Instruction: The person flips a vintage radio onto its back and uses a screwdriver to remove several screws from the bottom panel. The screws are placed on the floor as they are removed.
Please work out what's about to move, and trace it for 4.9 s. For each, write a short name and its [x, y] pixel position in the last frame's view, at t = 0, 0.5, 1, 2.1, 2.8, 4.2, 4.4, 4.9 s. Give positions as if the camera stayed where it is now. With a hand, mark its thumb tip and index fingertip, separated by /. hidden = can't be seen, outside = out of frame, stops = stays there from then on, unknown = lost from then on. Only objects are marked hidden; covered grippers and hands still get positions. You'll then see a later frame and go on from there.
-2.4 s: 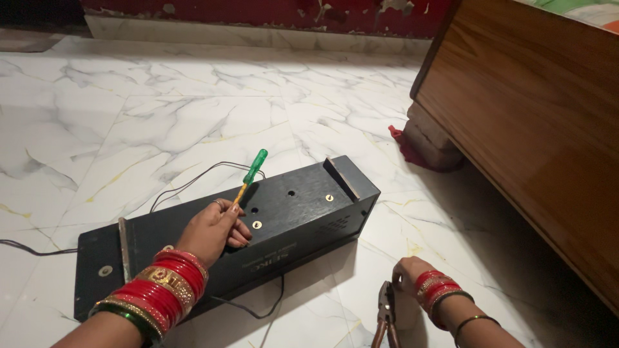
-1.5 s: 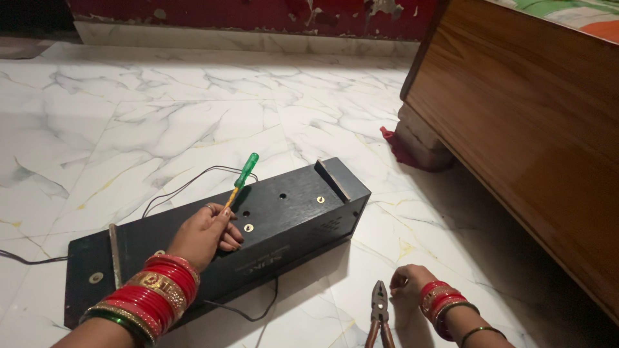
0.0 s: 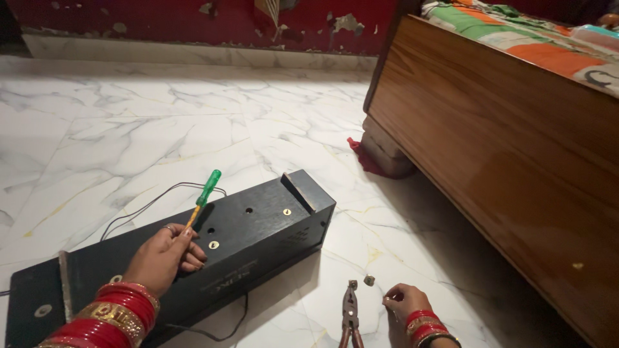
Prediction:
right hand: [386, 301]/[388, 296] [394, 293]/[396, 289] [384, 285]/[378, 280] [395, 296]/[395, 293] [390, 305]/[387, 297] [383, 308]/[382, 304] [382, 313]/[382, 305] [388, 295]/[388, 290]

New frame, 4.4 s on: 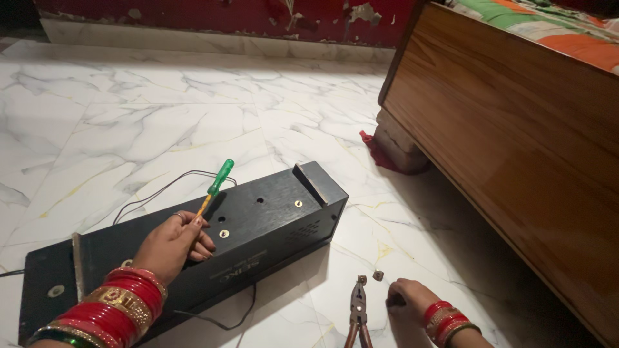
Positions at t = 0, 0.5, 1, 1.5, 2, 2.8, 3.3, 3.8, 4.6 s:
green-handled screwdriver: [212, 192] [212, 194] [214, 193] [214, 194] [214, 194] [213, 192] [213, 193] [260, 186] [243, 217]
left hand: [195, 220]/[204, 230] [197, 221]/[205, 231] [198, 220]/[206, 232] [199, 221]/[207, 232] [199, 221]/[207, 233] [200, 220]/[206, 230] [200, 219]/[209, 228] [246, 212]/[253, 218] [97, 266]/[93, 244]
right hand: [391, 308]/[392, 300] [397, 290]/[398, 286] [396, 288]/[393, 283] [394, 290]/[388, 285] [392, 301]/[393, 291] [389, 285]/[391, 282] [390, 261]/[393, 255] [269, 203]/[264, 169] [255, 225]/[267, 225]

